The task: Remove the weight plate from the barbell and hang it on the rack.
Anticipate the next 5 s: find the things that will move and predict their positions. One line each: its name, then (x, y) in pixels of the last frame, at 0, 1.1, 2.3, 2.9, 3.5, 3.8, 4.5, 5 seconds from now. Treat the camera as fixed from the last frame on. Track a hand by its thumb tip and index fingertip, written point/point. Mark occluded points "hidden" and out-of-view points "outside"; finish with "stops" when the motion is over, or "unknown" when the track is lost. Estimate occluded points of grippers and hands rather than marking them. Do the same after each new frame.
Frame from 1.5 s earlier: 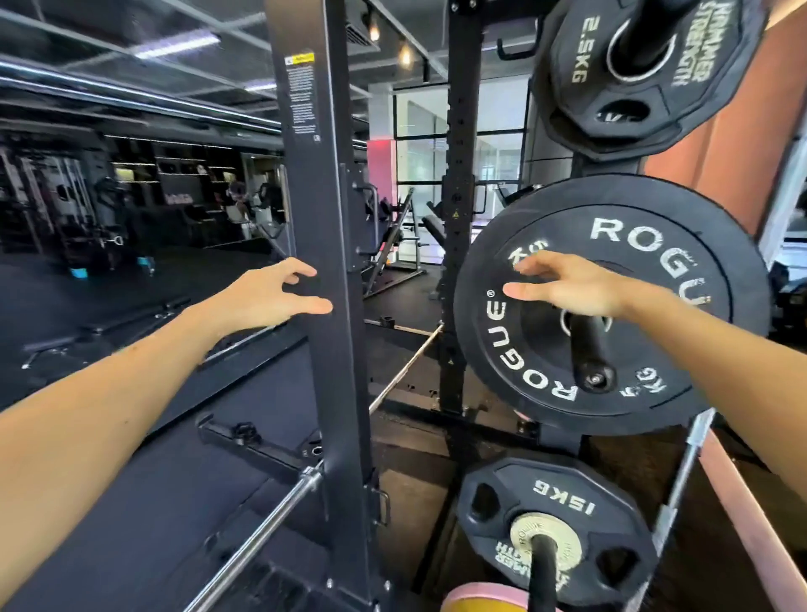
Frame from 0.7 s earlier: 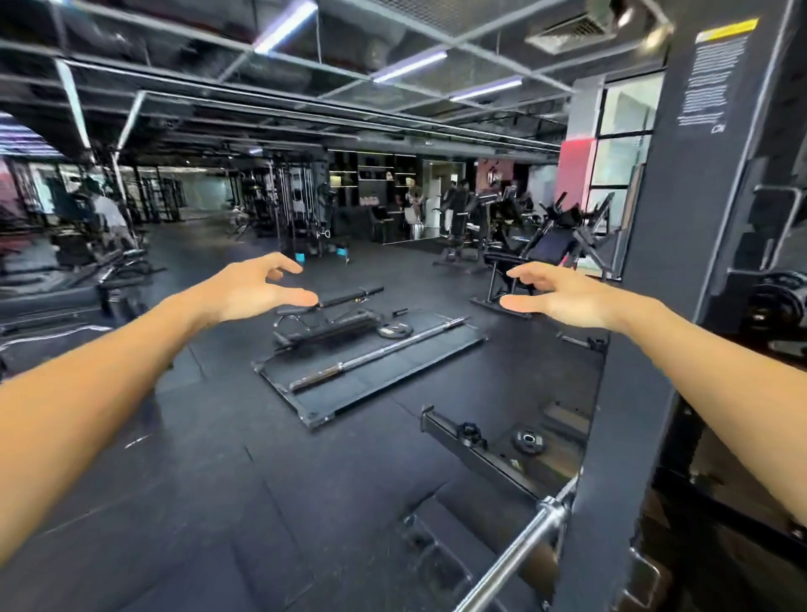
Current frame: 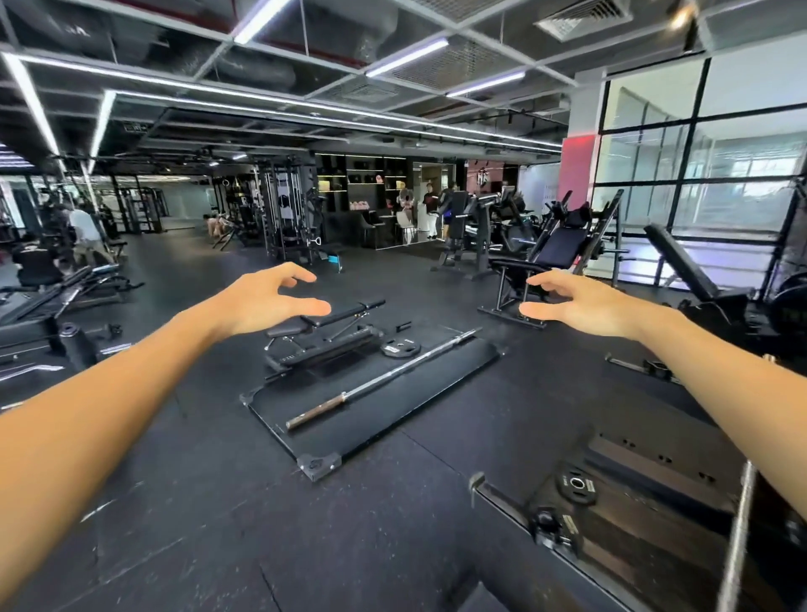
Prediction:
left hand: (330, 304)/(321, 280) (400, 244)/(402, 237) (573, 247)/(586, 243) (668, 281)/(688, 279) (690, 402)/(708, 407) (649, 471)/(663, 480) (558, 508)/(569, 514) (550, 511)/(559, 508)
right hand: (521, 305)/(524, 281) (472, 258)/(485, 252) (605, 267)/(627, 268) (689, 318)/(719, 326) (680, 451)/(698, 468) (628, 515)/(638, 534) (558, 544)/(558, 556) (558, 543)/(556, 553)

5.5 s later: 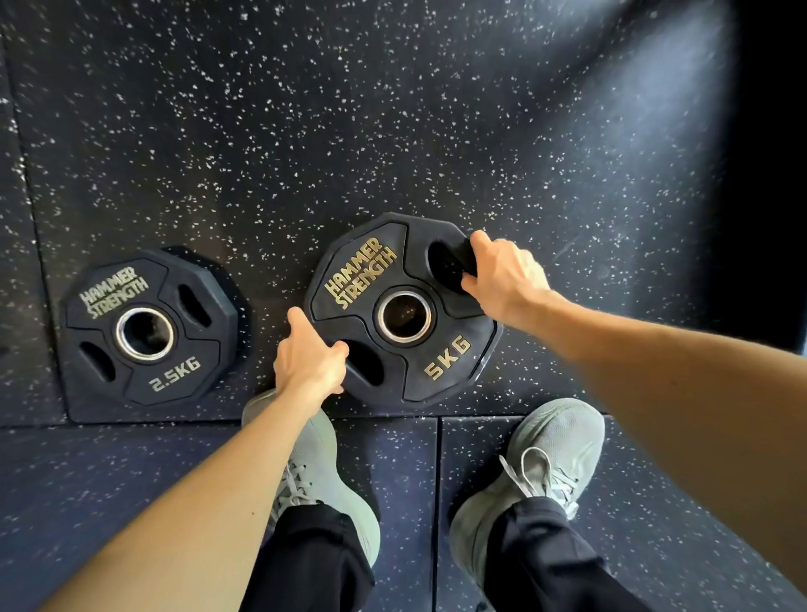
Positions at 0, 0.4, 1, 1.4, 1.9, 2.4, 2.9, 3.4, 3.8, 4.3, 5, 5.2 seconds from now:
black 5 kg Hammer Strength plate: (405, 315) (420, 164) hidden hidden hidden hidden hidden hidden hidden hidden hidden hidden
left hand: (334, 340)/(310, 320) (272, 208)/(225, 170) unknown
right hand: (469, 267)/(482, 253) (551, 95)/(598, 60) unknown

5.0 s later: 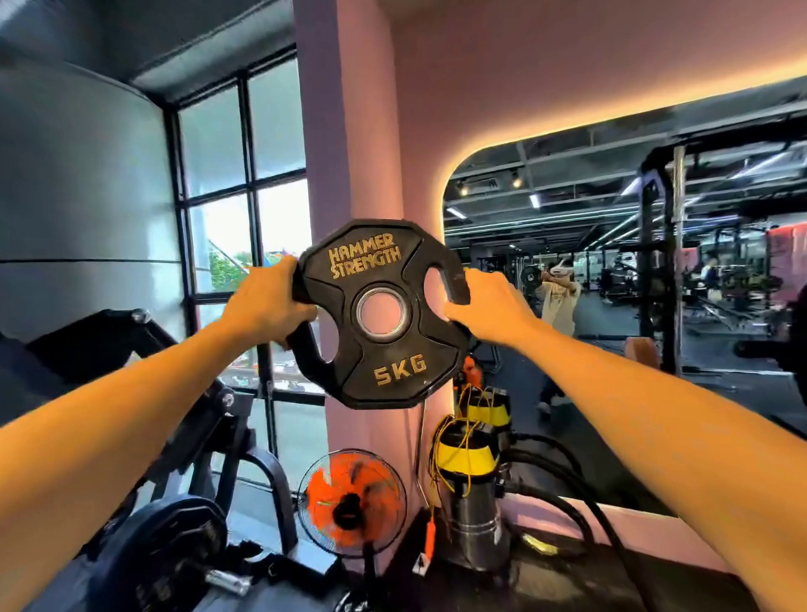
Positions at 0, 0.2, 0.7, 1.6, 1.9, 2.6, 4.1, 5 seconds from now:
black 5 kg Hammer Strength plate: (381, 314) (407, 308) (460, 300) (596, 286) (636, 281) (667, 241) (803, 208) outside
left hand: (318, 309)/(305, 285) (359, 306)/(349, 287) (428, 297)/(423, 284) (584, 285)/(585, 270) (636, 281)/(641, 264) (682, 236)/(682, 225) outside outside
right hand: (446, 308)/(464, 301) (455, 302)/(470, 299) (493, 294)/(503, 295) (629, 284)/(642, 281) (676, 280)/(683, 278) (712, 233)/(704, 234) outside outside

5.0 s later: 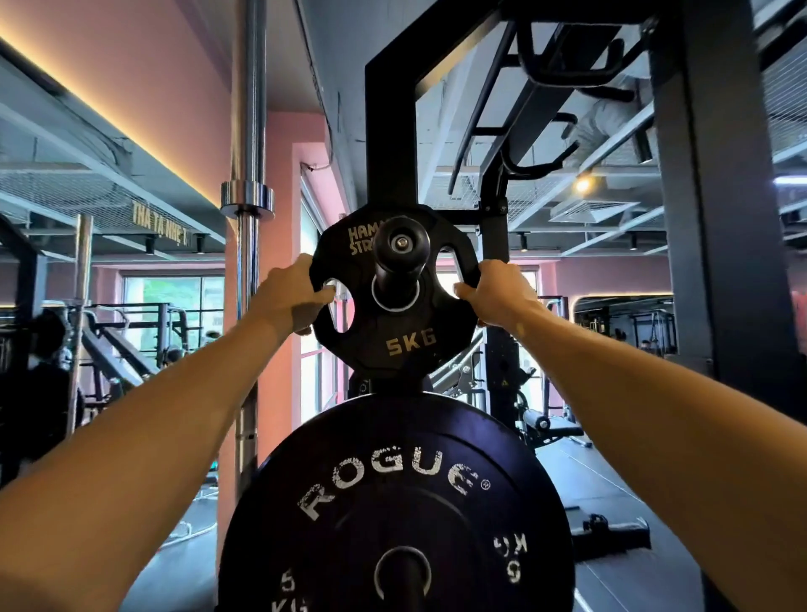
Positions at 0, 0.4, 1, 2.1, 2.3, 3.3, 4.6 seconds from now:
left hand: (333, 292)/(316, 278) (375, 421)/(349, 380) (635, 473)/(577, 402) unknown
right hand: (456, 285)/(472, 291) (485, 413)/(497, 376) outside unknown

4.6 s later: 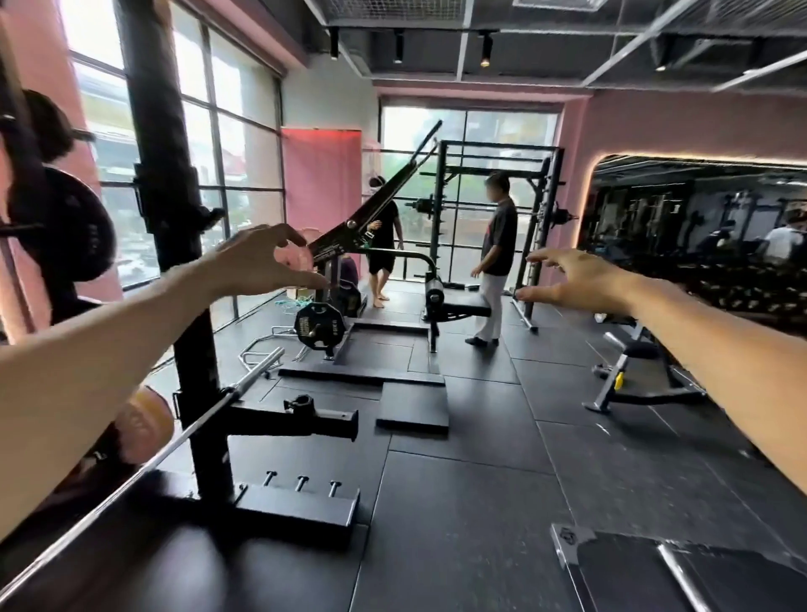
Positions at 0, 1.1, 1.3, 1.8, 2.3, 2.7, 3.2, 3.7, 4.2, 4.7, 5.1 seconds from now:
black 2.5 kg Hammer Strength plate: outside outside outside outside outside outside outside outside (135, 532) (91, 337) (43, 164)
left hand: (333, 283)/(306, 245) (112, 359)/(86, 350) (108, 425)/(82, 417) outside outside outside outside outside (95, 553)/(70, 547) (36, 348)/(13, 330) outside
right hand: (507, 292)/(517, 261) (223, 340)/(233, 321) (213, 395)/(214, 375) (218, 573)/(221, 552) outside outside outside outside (163, 495)/(174, 489) (130, 320)/(148, 320) (102, 161)/(119, 163)

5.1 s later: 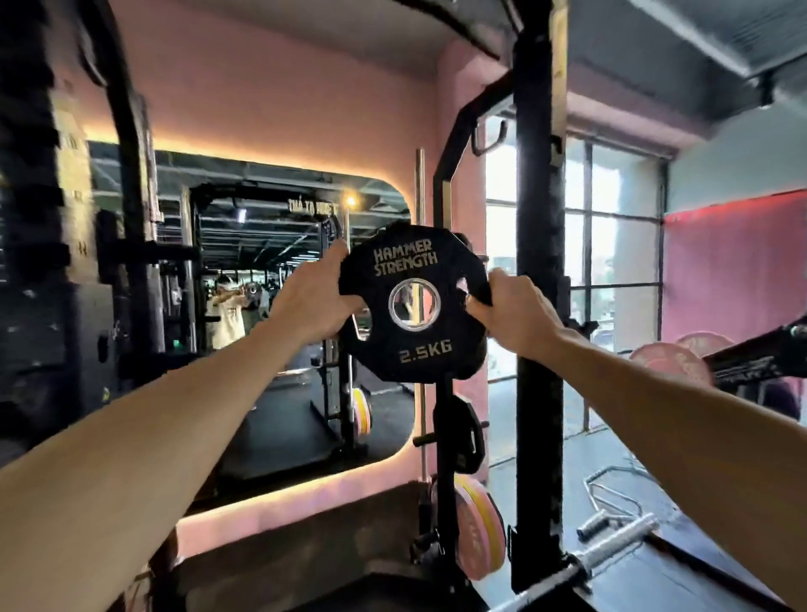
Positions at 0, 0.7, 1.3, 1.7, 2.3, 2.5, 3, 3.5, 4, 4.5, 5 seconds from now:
black 2.5 kg Hammer Strength plate: (414, 304) (399, 273) (641, 295) hidden hidden hidden hidden outside outside outside outside
left hand: (363, 298)/(349, 256) (322, 263)/(307, 207) (327, 270)/(272, 48) unknown
right hand: (468, 294)/(485, 293) (477, 259)/(498, 255) unknown

